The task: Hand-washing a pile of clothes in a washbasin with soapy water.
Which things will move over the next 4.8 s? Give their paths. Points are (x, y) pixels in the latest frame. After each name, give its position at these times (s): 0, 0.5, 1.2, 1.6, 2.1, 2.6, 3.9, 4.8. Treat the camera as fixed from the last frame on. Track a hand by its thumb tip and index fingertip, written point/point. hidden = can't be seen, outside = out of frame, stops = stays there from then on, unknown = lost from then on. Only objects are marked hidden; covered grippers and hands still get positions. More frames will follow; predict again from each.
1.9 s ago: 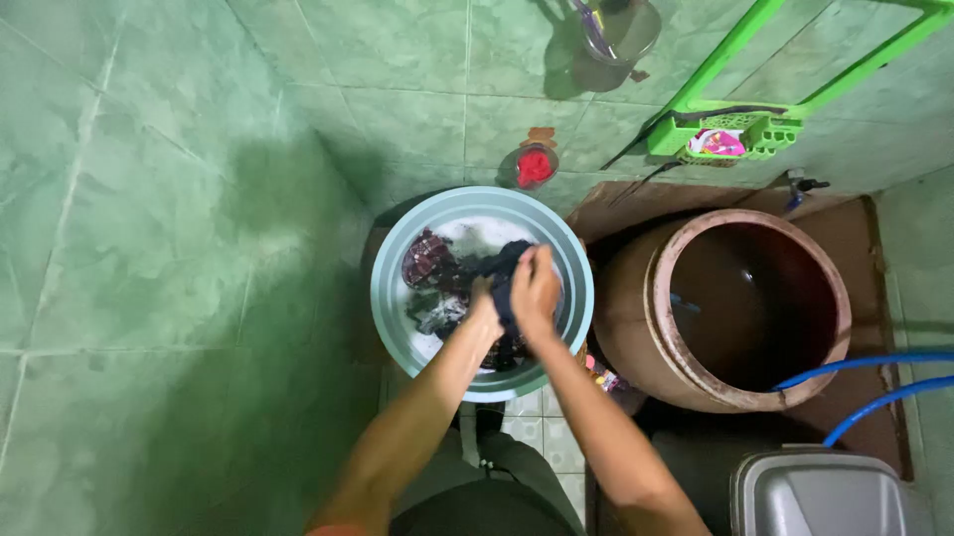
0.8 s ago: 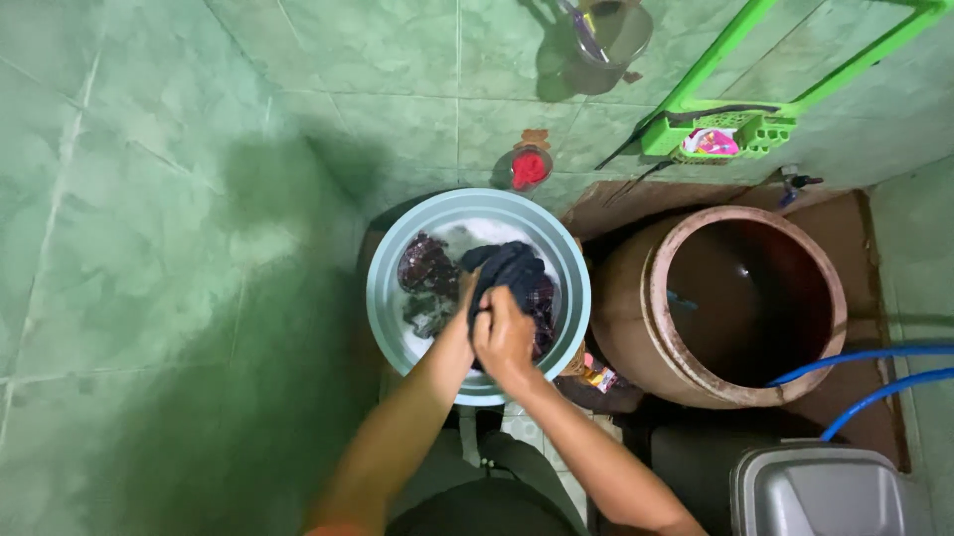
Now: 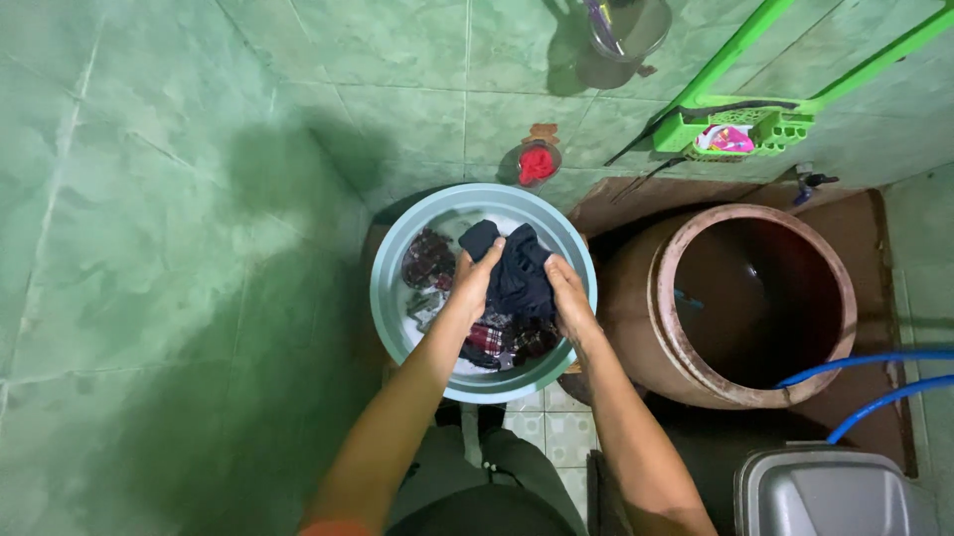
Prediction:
dark navy garment: (516, 272) (506, 275) (496, 273) (503, 299) hidden hidden (527, 309) (522, 294)
left hand: (500, 243)/(496, 233) (490, 271)/(470, 263) (498, 285)/(487, 249) (499, 291)/(488, 276) (493, 315)/(484, 318) (498, 296)/(489, 275) (514, 293)/(533, 303) (527, 307)/(525, 316)
right hand: (546, 260)/(532, 262) (534, 259)/(540, 254) (514, 275)/(523, 254) (514, 280)/(524, 264) (531, 291)/(532, 272) (534, 296)/(536, 286) (546, 277)/(546, 288) (505, 305)/(506, 308)

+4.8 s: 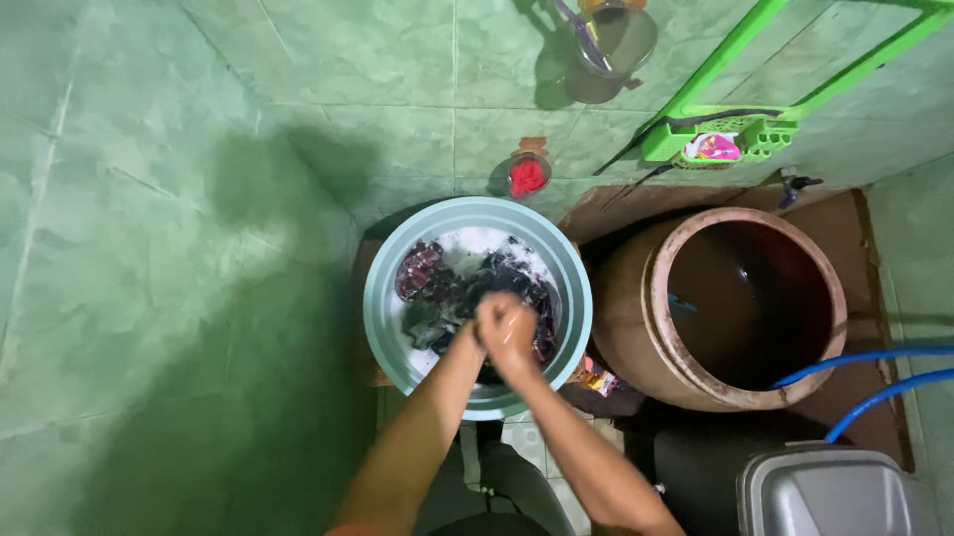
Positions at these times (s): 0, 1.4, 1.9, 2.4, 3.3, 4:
dark navy garment: (501, 292) (498, 296) (490, 313) (472, 302) (473, 297) (476, 281)
left hand: (508, 304)/(507, 312) (482, 268)/(500, 273) (486, 282)/(498, 289) (498, 263)/(502, 268) (483, 255)/(483, 255) (473, 237)/(475, 250)
right hand: (483, 302)/(485, 306) (505, 285)/(511, 263) (499, 275)/(505, 270) (481, 309)/(482, 303) (489, 310)/(485, 290) (471, 275)/(488, 280)

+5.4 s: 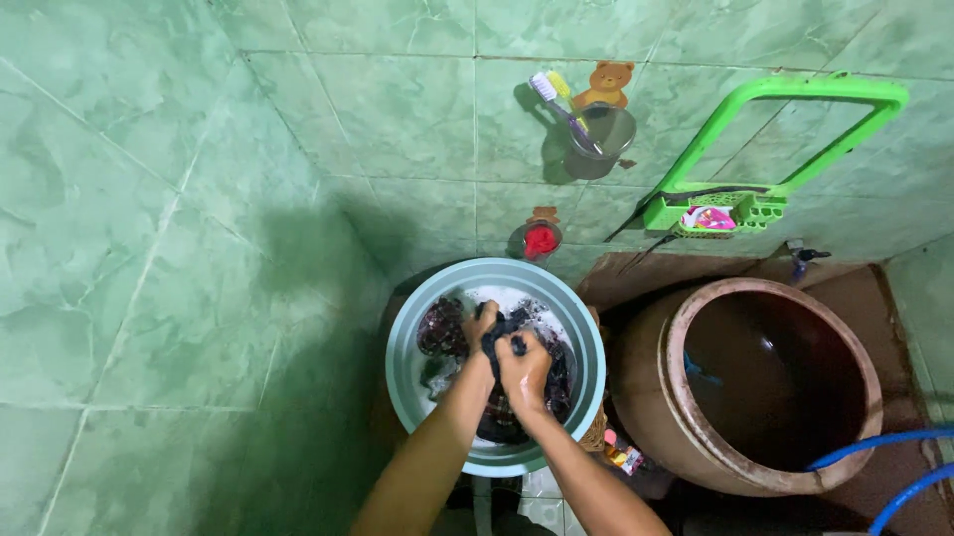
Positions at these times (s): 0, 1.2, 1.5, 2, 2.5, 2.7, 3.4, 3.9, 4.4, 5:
dark navy garment: (502, 339) (517, 347) (527, 338) (510, 344) (529, 334) (526, 330) (509, 349) (518, 346) (515, 353) (525, 346)
left hand: (495, 303)/(494, 308) (507, 301)/(509, 304) (522, 306)/(512, 303) (504, 292)/(508, 298) (520, 293)/(525, 297) (513, 289)/(523, 292) (493, 327)/(512, 327) (498, 319)/(516, 324) (502, 315)/(510, 320) (511, 303)/(511, 312)
right hand: (503, 339)/(508, 340) (524, 331)/(527, 338) (541, 307)/(546, 311) (512, 345)/(515, 349) (545, 308)/(548, 311) (534, 324)/(537, 337) (506, 347)/(507, 315) (512, 320)/(522, 331) (513, 338)/(514, 343) (521, 340)/(525, 318)

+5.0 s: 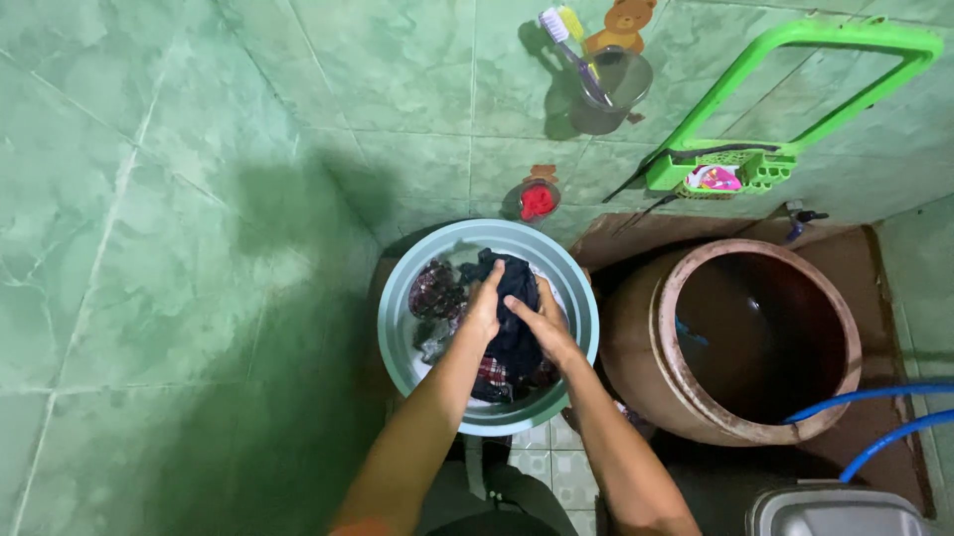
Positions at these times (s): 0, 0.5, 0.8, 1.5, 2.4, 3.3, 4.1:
dark navy garment: (513, 307) (491, 306) (509, 306) (513, 308) (524, 322) (509, 329) (496, 308)
left hand: (498, 262)/(498, 271) (488, 271)/(507, 287) (499, 280)/(515, 286) (500, 285)/(514, 291) (500, 281)/(509, 298) (512, 268)/(521, 277) (478, 302)/(520, 306)
right hand: (508, 302)/(513, 278) (462, 330)/(478, 338) (523, 270)/(530, 269) (523, 268)/(530, 281) (496, 318)/(501, 307) (513, 301)/(515, 270) (492, 292)/(508, 283)

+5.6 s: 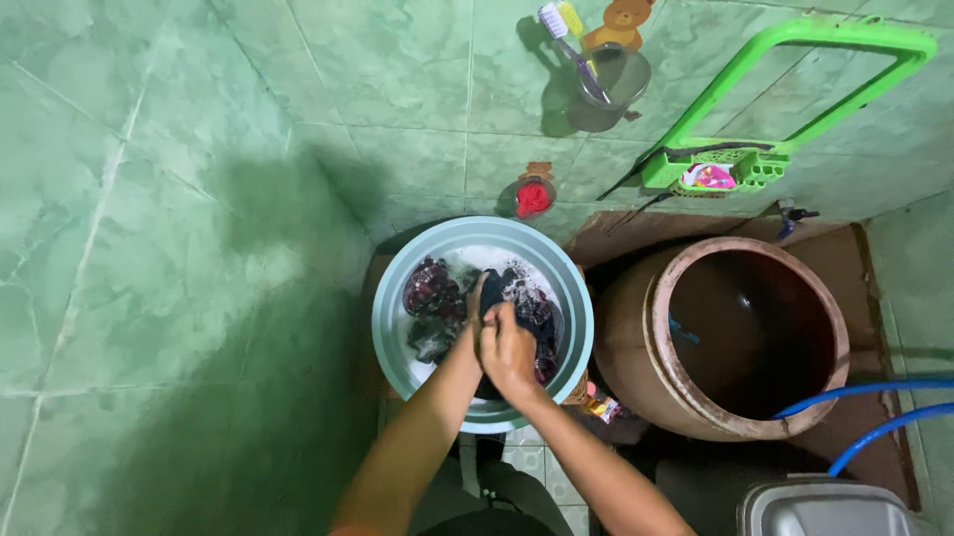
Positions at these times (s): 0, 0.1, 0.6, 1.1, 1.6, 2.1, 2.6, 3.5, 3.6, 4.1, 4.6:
dark navy garment: (493, 307) (503, 305) (503, 305) (519, 305) (525, 307) (504, 299) (518, 310) (481, 351) (482, 352) (488, 342) (493, 371)
left hand: (503, 281)/(519, 288) (502, 284)/(517, 288) (491, 265)/(500, 289) (510, 280)/(521, 293) (512, 281)/(524, 290) (497, 269)/(503, 292) (508, 273)/(502, 286) (493, 395)/(477, 328) (493, 394)/(476, 322) (490, 382)/(476, 307) (491, 396)/(472, 360)
right hand: (489, 321)/(491, 315) (508, 301)/(510, 298) (505, 315)/(506, 311) (539, 276)/(541, 276) (544, 271)/(545, 269) (505, 309)/(506, 307) (548, 281)/(551, 277) (501, 340)/(507, 314) (498, 343)/(504, 316) (496, 329)/(499, 304) (508, 348)/(506, 319)

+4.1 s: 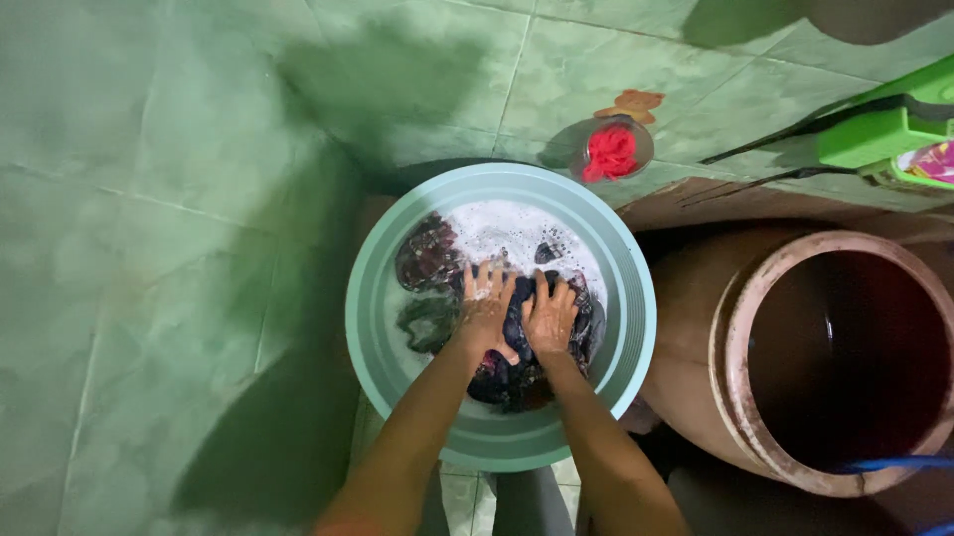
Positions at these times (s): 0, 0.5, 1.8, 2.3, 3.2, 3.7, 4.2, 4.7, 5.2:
dark navy garment: (517, 314) (515, 346) (531, 307) (541, 321) (563, 323) (531, 297) (540, 329) (537, 323) (545, 307)
left hand: (513, 364)/(510, 269) (510, 376)/(490, 326) (523, 316)/(522, 328) (527, 274)/(563, 288) (543, 277)/(560, 289) (525, 265)/(540, 276) (526, 263)/(542, 273) (520, 313)/(544, 306) (539, 253)/(550, 274)
right hand: (529, 299)/(540, 268) (538, 322)/(541, 285) (586, 303)/(582, 286) (509, 361)/(524, 360) (597, 257)/(589, 280) (528, 318)/(548, 326) (543, 333)/(548, 281) (509, 344)/(526, 338) (532, 327)/(539, 335)

